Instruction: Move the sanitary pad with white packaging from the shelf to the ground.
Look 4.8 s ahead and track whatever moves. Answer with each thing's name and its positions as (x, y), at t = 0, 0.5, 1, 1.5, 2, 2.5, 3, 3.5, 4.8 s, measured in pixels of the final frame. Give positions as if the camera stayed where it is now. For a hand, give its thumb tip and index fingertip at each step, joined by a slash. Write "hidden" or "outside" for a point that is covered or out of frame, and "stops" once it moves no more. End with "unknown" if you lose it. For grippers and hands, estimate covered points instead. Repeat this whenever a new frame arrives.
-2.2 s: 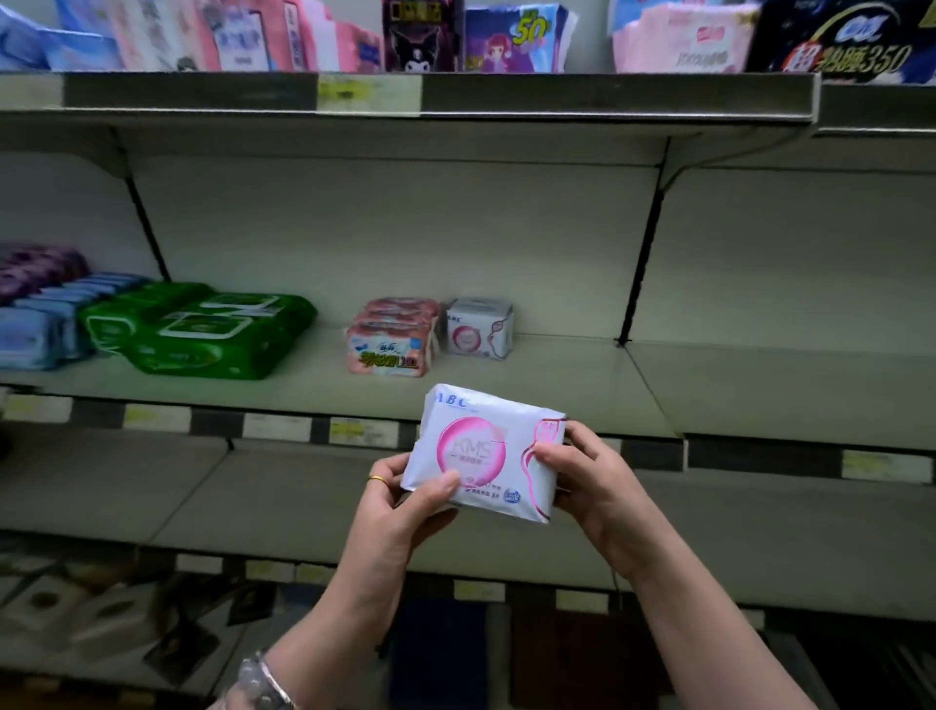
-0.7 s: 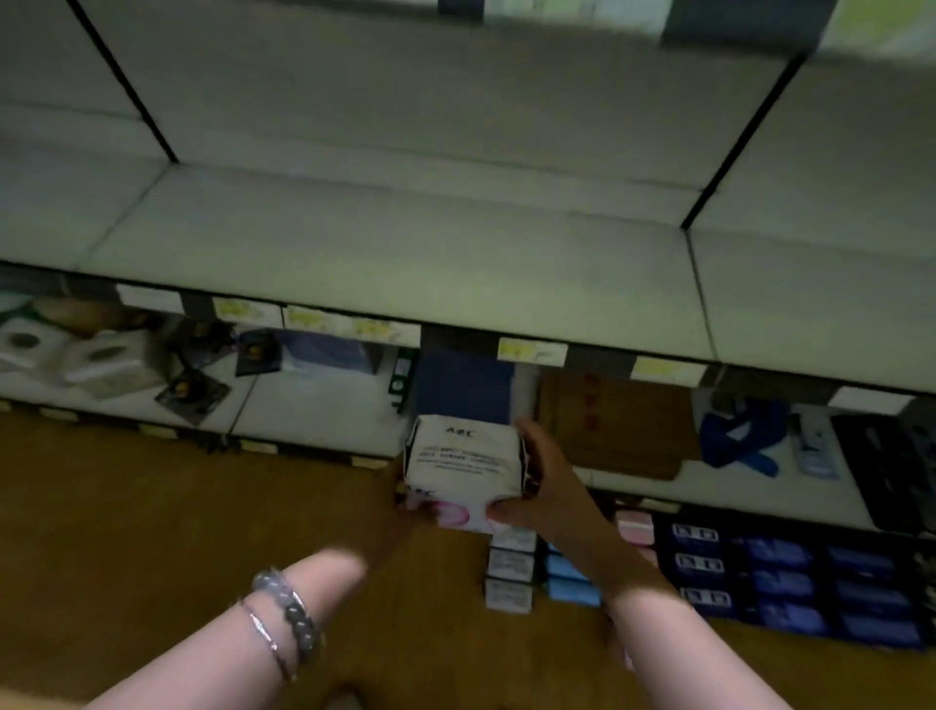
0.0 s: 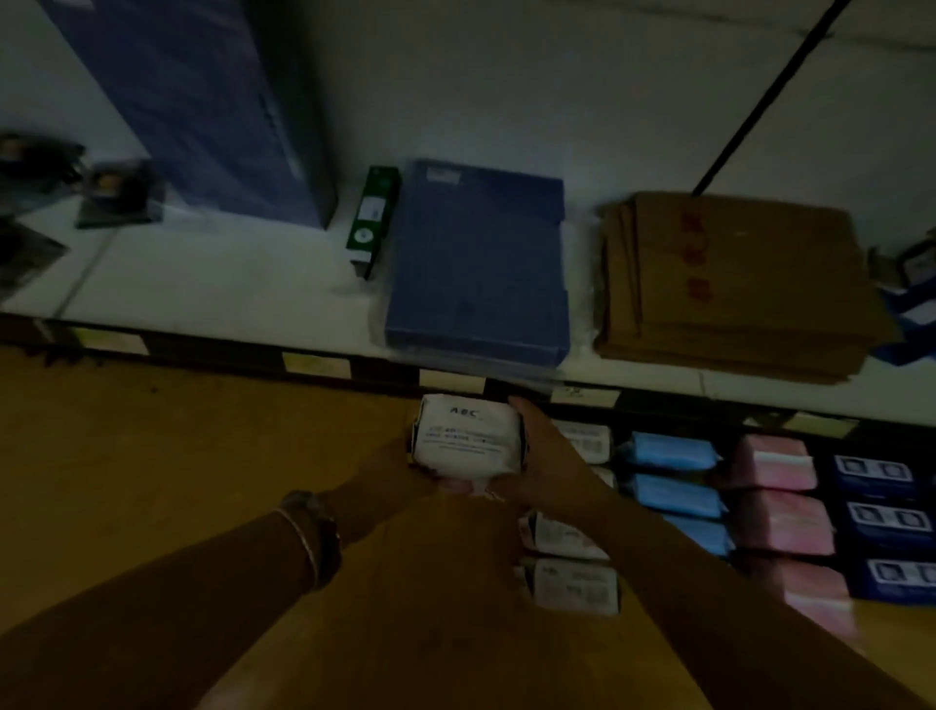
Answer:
left hand: (439, 488)/(445, 437) (447, 466)/(450, 430) (452, 457)/(449, 426) (461, 455)/(445, 424) (463, 425)/(465, 405) (466, 413)/(476, 402) (550, 452)/(589, 426) unknown
right hand: (488, 487)/(505, 408) (483, 466)/(498, 402) (486, 463)/(498, 404) (485, 460)/(499, 405) (520, 402)/(515, 408) (497, 407)/(484, 411) (647, 454)/(647, 444) unknown

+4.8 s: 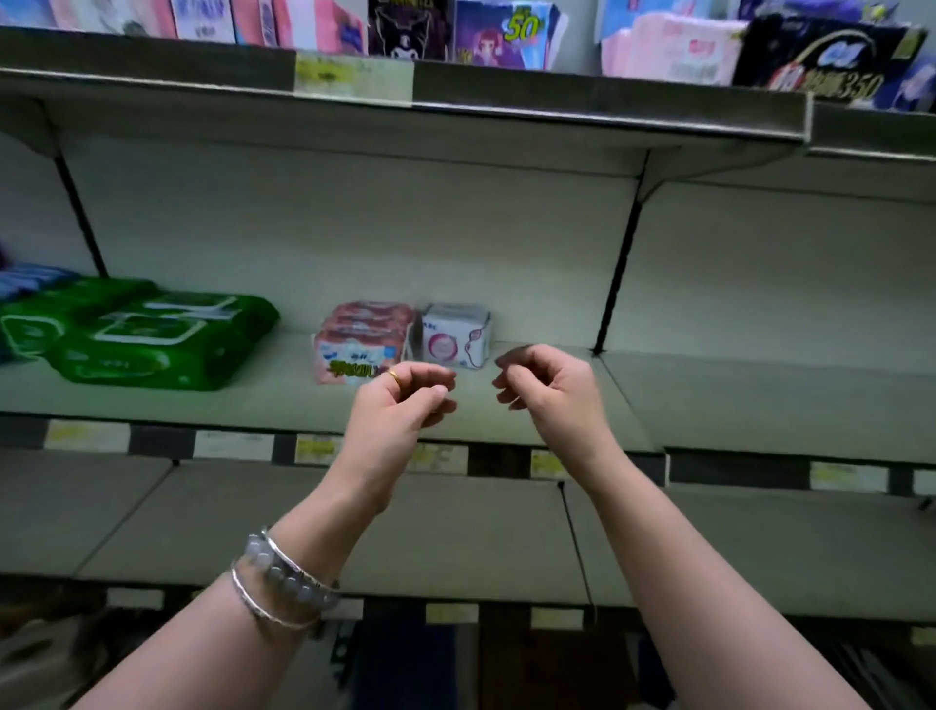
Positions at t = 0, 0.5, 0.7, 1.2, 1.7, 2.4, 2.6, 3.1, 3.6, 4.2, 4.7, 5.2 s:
white ABC sanitary pad pack: (455, 335) (455, 335) (450, 329) (459, 343) (517, 352) (535, 559) (472, 597) (349, 675) (361, 689) outside outside outside
left hand: (438, 383)/(453, 372) (422, 318)/(429, 311) (422, 318)/(430, 310) (425, 331)/(431, 322) (487, 324)/(490, 333) (477, 525)/(517, 537) (401, 559)/(447, 555) outside/(320, 638) outside/(322, 685) outside outside outside
right hand: (505, 367)/(492, 365) (448, 309)/(456, 289) (443, 338)/(463, 293) (451, 353)/(472, 314) (509, 380)/(515, 311) (555, 583)/(553, 457) (496, 604)/(499, 493) (375, 681)/(413, 585) outside/(422, 619) outside outside outside

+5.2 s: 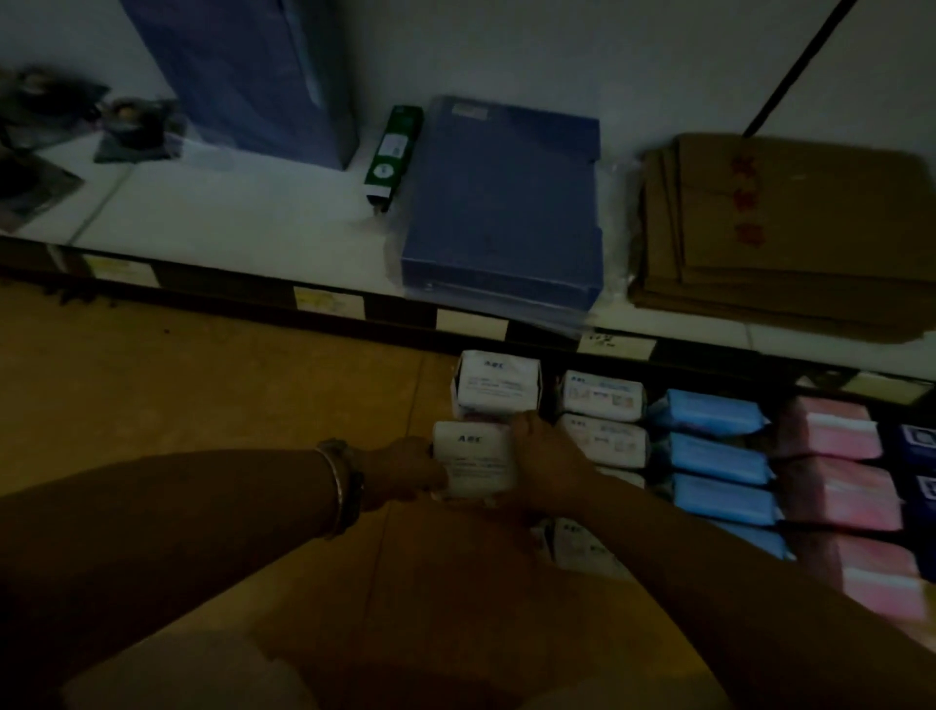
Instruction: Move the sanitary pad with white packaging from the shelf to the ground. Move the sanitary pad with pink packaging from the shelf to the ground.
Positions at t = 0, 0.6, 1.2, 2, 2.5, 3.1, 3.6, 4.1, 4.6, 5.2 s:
white ABC sanitary pad pack: (474, 460) (488, 451) stops
left hand: (450, 480)/(453, 453) (468, 468)/(469, 442) (445, 432)/(449, 421) (446, 320)/(477, 288) unknown
right hand: (485, 494)/(505, 413) (509, 469)/(521, 405) (499, 433)/(517, 388) (640, 305)/(620, 308) unknown

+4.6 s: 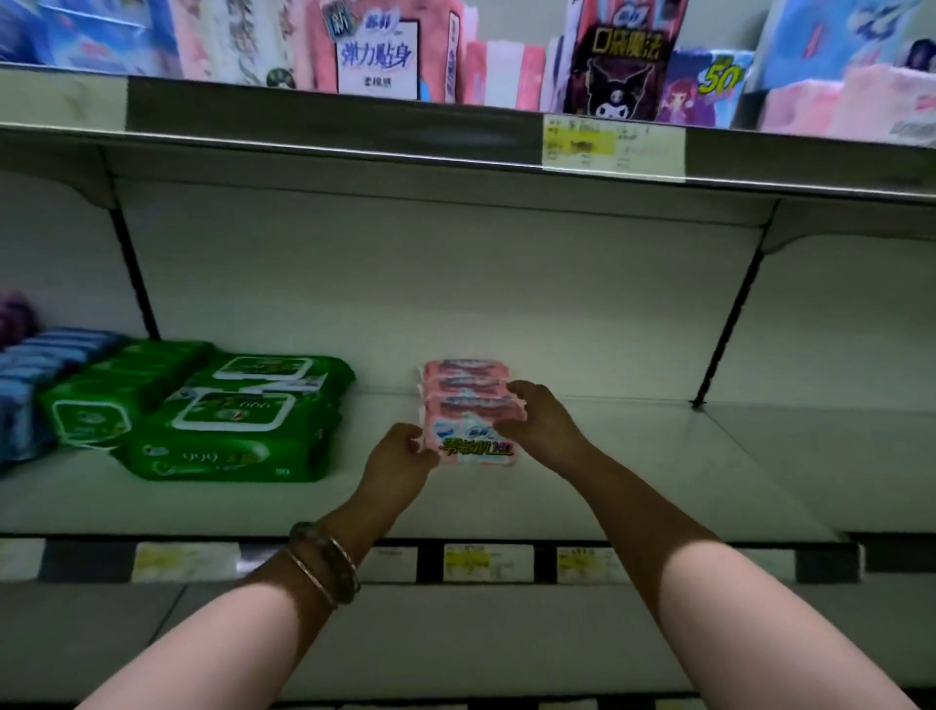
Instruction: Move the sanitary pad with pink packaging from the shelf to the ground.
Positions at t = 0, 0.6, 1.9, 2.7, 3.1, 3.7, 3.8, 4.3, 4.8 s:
pink sanitary pad pack: (474, 432) (467, 434) outside outside outside outside outside outside outside
left hand: (435, 453)/(422, 433) (449, 458)/(425, 435) outside outside outside outside outside outside outside
right hand: (490, 428)/(502, 390) (491, 459)/(497, 418) (691, 697)/(660, 686) outside outside outside outside outside outside

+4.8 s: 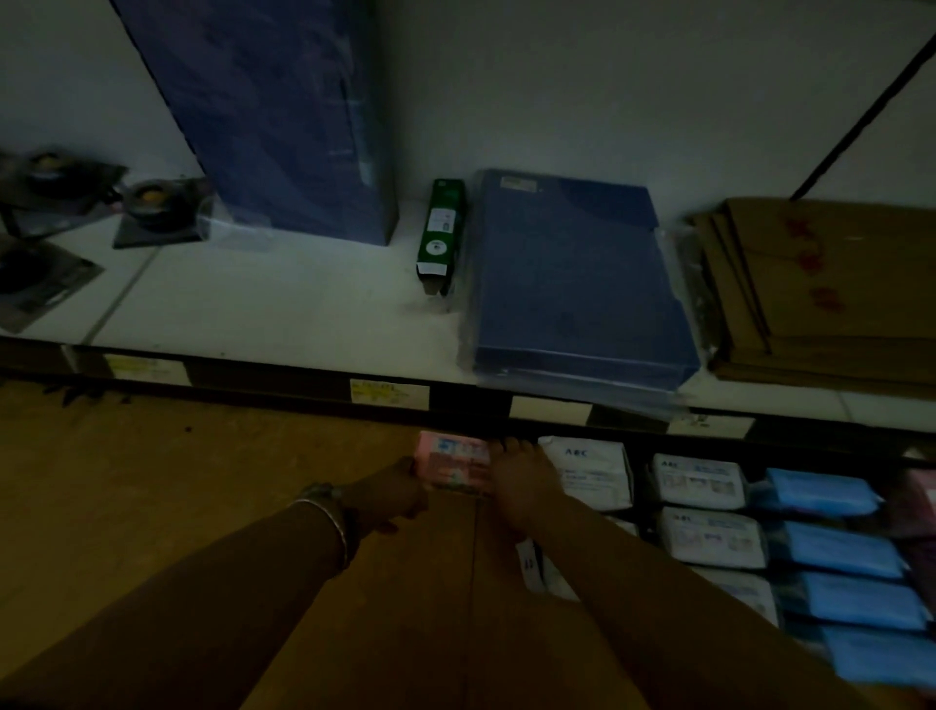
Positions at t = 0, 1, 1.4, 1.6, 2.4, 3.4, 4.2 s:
pink sanitary pad pack: (453, 463) (479, 460) stops
left hand: (424, 502)/(429, 462) (457, 449)/(464, 431) (523, 411)/(561, 391) (570, 395)/(628, 344) unknown
right hand: (488, 473)/(487, 431) (511, 417)/(498, 406) (595, 367)/(581, 351) (672, 349)/(665, 320) unknown

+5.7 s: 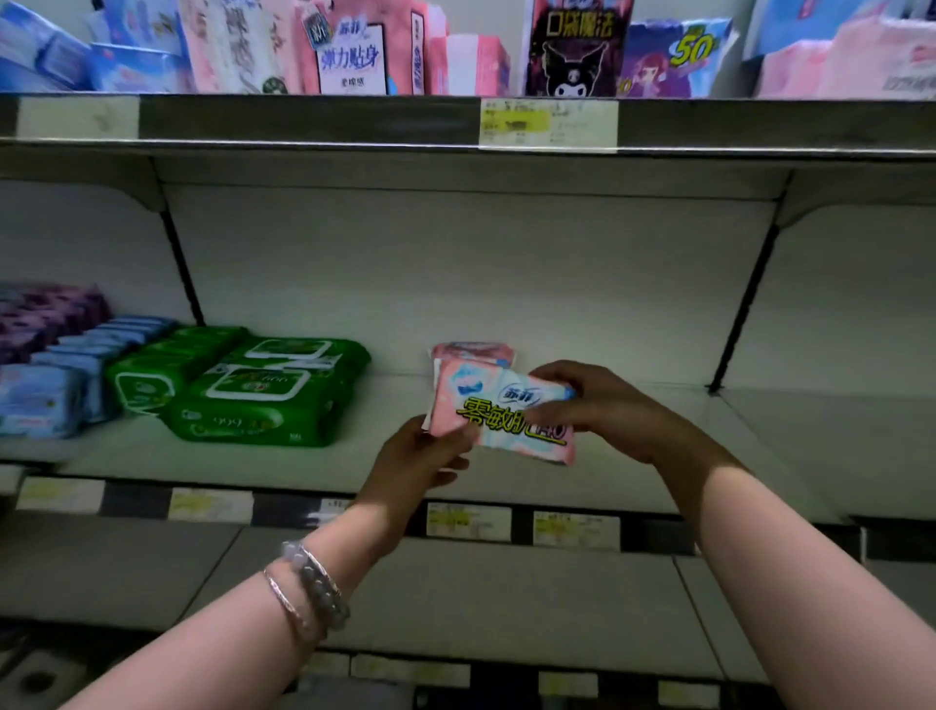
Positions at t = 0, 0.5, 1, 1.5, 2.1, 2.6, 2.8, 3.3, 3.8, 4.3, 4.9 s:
pink sanitary pad pack: (502, 411) (468, 483) outside outside outside outside outside outside outside outside outside
left hand: (479, 431)/(469, 428) (424, 532)/(424, 511) outside outside outside outside outside outside outside outside outside
right hand: (522, 420)/(519, 388) (503, 466)/(505, 445) (348, 704)/(351, 672) outside outside outside outside outside outside outside outside

